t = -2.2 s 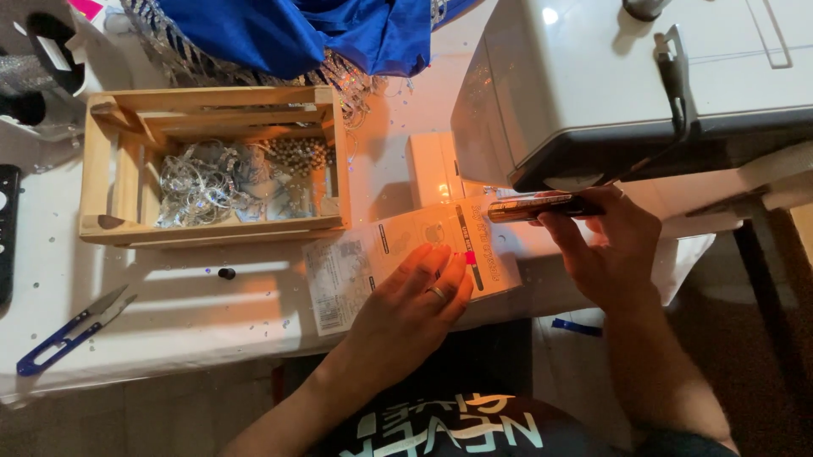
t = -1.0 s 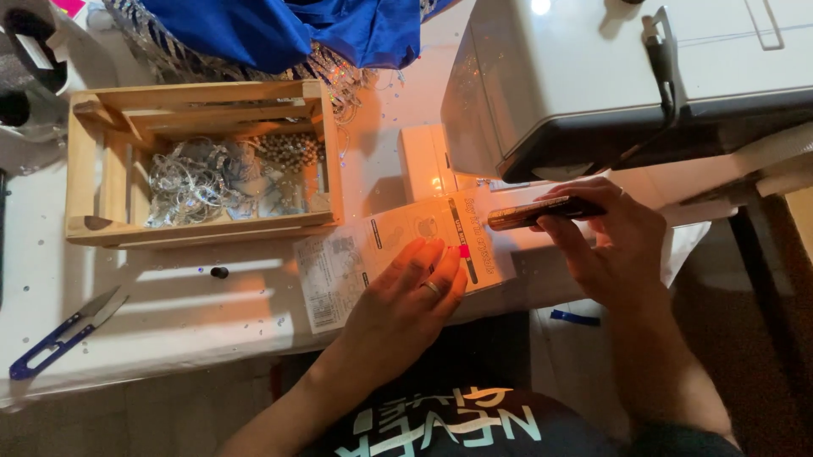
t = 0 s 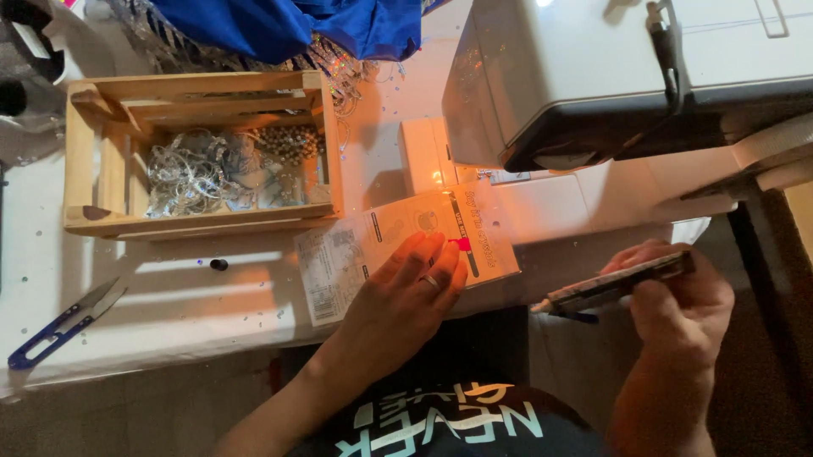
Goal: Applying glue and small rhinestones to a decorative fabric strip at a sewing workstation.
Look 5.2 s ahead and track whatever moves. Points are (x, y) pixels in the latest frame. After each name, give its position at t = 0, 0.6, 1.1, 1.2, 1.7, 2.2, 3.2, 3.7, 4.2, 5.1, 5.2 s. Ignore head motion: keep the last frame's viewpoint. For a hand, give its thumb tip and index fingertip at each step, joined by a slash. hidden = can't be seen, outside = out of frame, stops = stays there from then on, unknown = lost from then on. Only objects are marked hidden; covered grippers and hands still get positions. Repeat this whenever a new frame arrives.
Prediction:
black glue tube: (616, 283) (583, 319) (405, 329) (396, 326) (393, 359) (342, 363) (232, 276) stops
small black glue cap: (218, 264) (245, 288) (271, 311) (276, 326) hidden hidden hidden (179, 290) stops
left hand: (442, 284)/(462, 264) (241, 274)/(219, 258) (271, 322)/(268, 297) (275, 338)/(275, 315) (288, 398)/(292, 380) (266, 349)/(247, 395) (179, 272)/(166, 289) (194, 138)/(209, 135) (186, 120)/(185, 152) (315, 317)/(307, 320) (314, 317)/(310, 323)
right hand: (641, 282)/(635, 267) (588, 339)/(558, 293) (388, 359)/(398, 312) (378, 350)/(388, 309) (385, 383)/(374, 364) (347, 373)/(340, 337) (468, 399)/(474, 398) (514, 384)/(515, 375) (514, 385)/(526, 383) (355, 321)/(347, 282) (355, 316)/(351, 281)

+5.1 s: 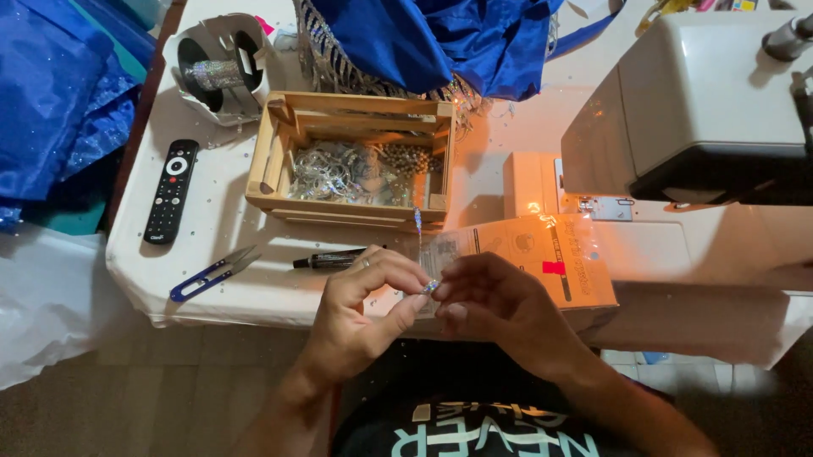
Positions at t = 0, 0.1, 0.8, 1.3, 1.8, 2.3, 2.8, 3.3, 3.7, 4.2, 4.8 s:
silver sequin strip: (420, 248) (422, 250) (427, 247) (415, 303) (432, 313) (434, 320) (435, 317) (426, 321) (460, 322) (487, 341) (566, 259)
left hand: (427, 298)/(420, 298) (423, 299)/(420, 303) (406, 284)/(405, 285) (383, 317)/(393, 319) (419, 298)/(447, 302) (415, 307)/(434, 330) (422, 314)/(458, 312) (410, 299)/(437, 296) (455, 335)/(459, 330) (478, 352)/(478, 351) (544, 267)/(550, 253)
right hand: (452, 312)/(448, 279) (452, 308)/(452, 278) (439, 306)/(437, 252) (441, 288)/(434, 283) (441, 355)/(428, 344) (445, 358)/(431, 348) (445, 363)/(434, 361) (443, 374)/(429, 367) (487, 343)/(479, 315) (495, 334)/(496, 342) (599, 255)/(600, 261)

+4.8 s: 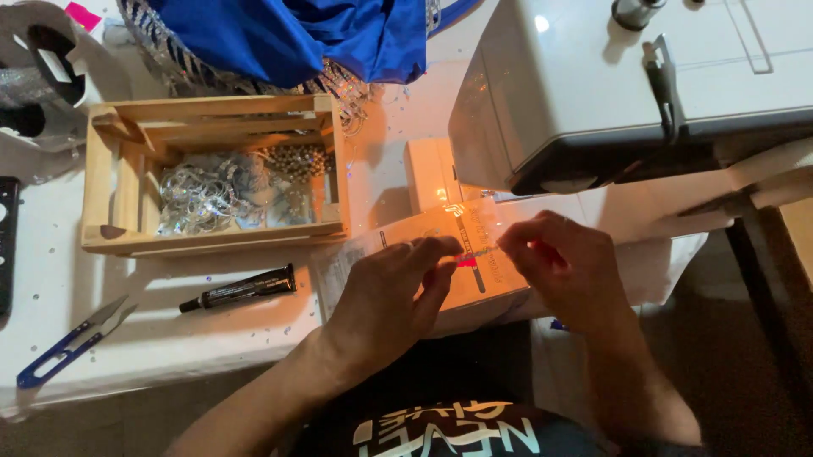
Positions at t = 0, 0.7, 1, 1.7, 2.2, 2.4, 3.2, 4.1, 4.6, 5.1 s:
silver sequin strip: (473, 254) (478, 201) (475, 196) (474, 195) (474, 194) (474, 196) (410, 235) (387, 245) (396, 243) (396, 243)
left hand: (451, 268)/(454, 252) (447, 239)/(454, 228) (448, 242)/(457, 227) (442, 242)/(457, 220) (441, 247)/(459, 220) (439, 245)/(457, 224) (333, 254)/(334, 249) (210, 172)/(216, 182) (223, 175)/(218, 186) (215, 166)/(218, 172)
right hand: (504, 243)/(506, 249) (494, 215)/(515, 231) (485, 214)/(512, 234) (476, 207)/(512, 238) (481, 211)/(515, 237) (488, 220)/(520, 240) (505, 235)/(483, 214) (517, 236)/(493, 215) (512, 232)/(497, 210) (513, 222)/(516, 204)

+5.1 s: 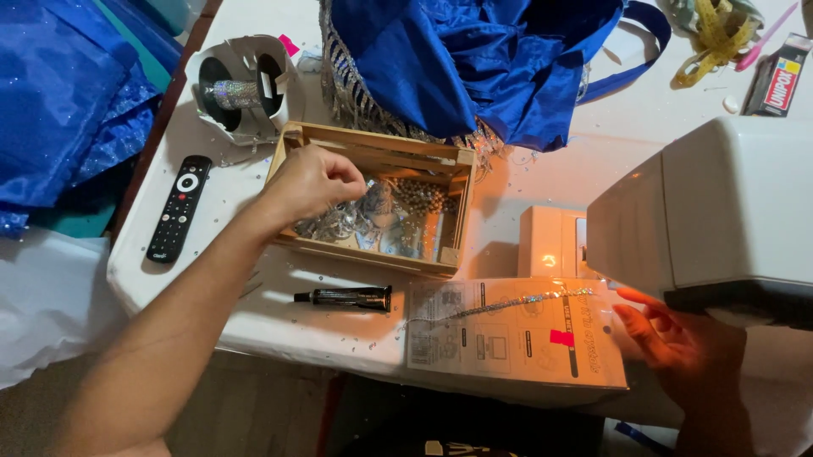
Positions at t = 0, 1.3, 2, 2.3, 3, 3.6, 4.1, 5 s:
silver sequin strip: (368, 187) (355, 172) (433, 309) (434, 371) (466, 382) (492, 378) (519, 399) (576, 298)
left hand: (364, 189)/(364, 195) (327, 154)/(337, 155) (416, 314)/(422, 319) (413, 342)/(425, 340) (458, 391)/(487, 382) (487, 408)/(491, 407) (514, 417)/(518, 418) (566, 311)/(572, 296)
right hand: (626, 312)/(633, 294) (609, 382)/(628, 389) (465, 350)/(462, 331) (482, 411)/(467, 391) (474, 453)/(450, 434) (521, 450)/(517, 414) (538, 407)/(539, 411) (607, 309)/(627, 322)

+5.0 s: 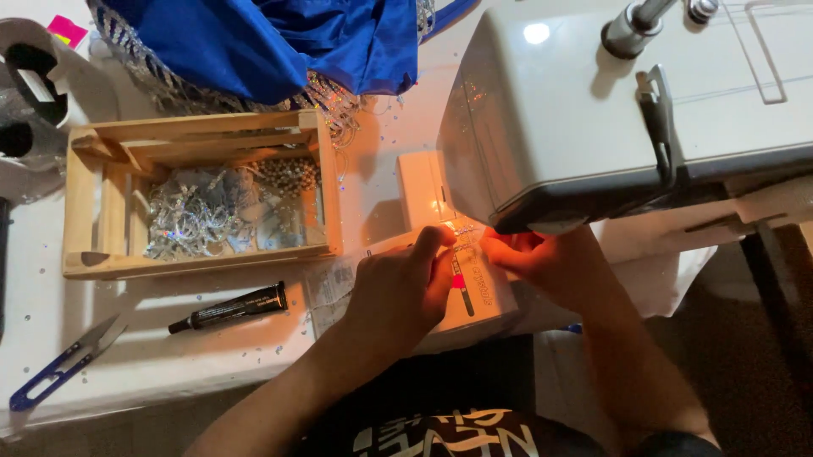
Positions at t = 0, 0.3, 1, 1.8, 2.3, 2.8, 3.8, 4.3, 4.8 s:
silver sequin strip: (467, 241) (468, 236) (466, 231) (465, 230) (462, 230) (454, 232) (393, 266) stops
left hand: (448, 261)/(451, 245) (448, 259)/(450, 249) (461, 259)/(460, 263) (451, 266)/(456, 259) (449, 268)/(456, 259) (449, 268)/(451, 261) (164, 263)/(159, 253) (199, 181)/(204, 200) (202, 177)/(207, 188)
right hand: (491, 245)/(511, 252) (492, 237)/(516, 245) (492, 233)/(523, 250) (494, 234)/(532, 262) (488, 244)/(519, 261) (488, 241)/(485, 243) (511, 261)/(494, 242) (540, 236)/(534, 231) (557, 237)/(566, 246)

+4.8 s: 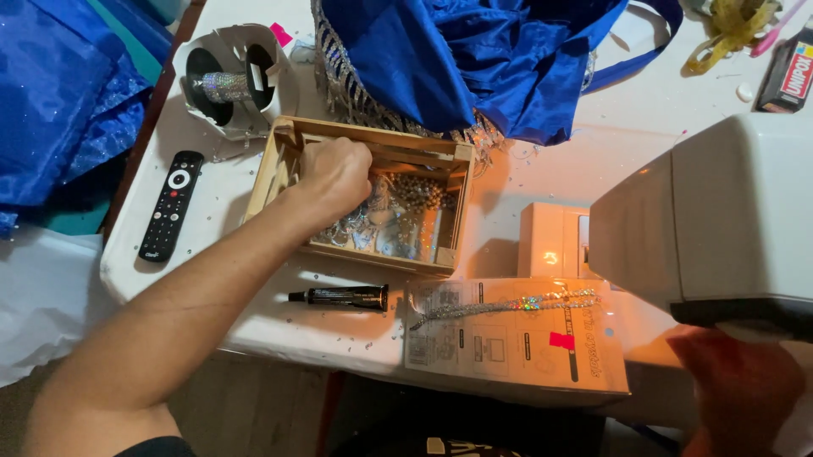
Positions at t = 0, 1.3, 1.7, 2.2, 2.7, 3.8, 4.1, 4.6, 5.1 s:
silver sequin strip: hidden (351, 179) (407, 259) (439, 367) (440, 377) (527, 395) (543, 401) (542, 398) (538, 406)
left hand: (351, 177)/(353, 188) (326, 156)/(323, 161) (377, 228)/(372, 227) (409, 332)/(410, 327) (410, 342)/(410, 333) (493, 417)/(511, 378) (504, 405)/(505, 406) (516, 410)/(524, 404) (520, 413)/(528, 412)
right hand: (681, 328)/(689, 341) (649, 375)/(660, 397) (598, 382)/(599, 345) (513, 397)/(519, 331) (491, 396)/(491, 341) outside/(506, 437) outside/(520, 425) (558, 420)/(559, 379) (561, 409)/(555, 408)

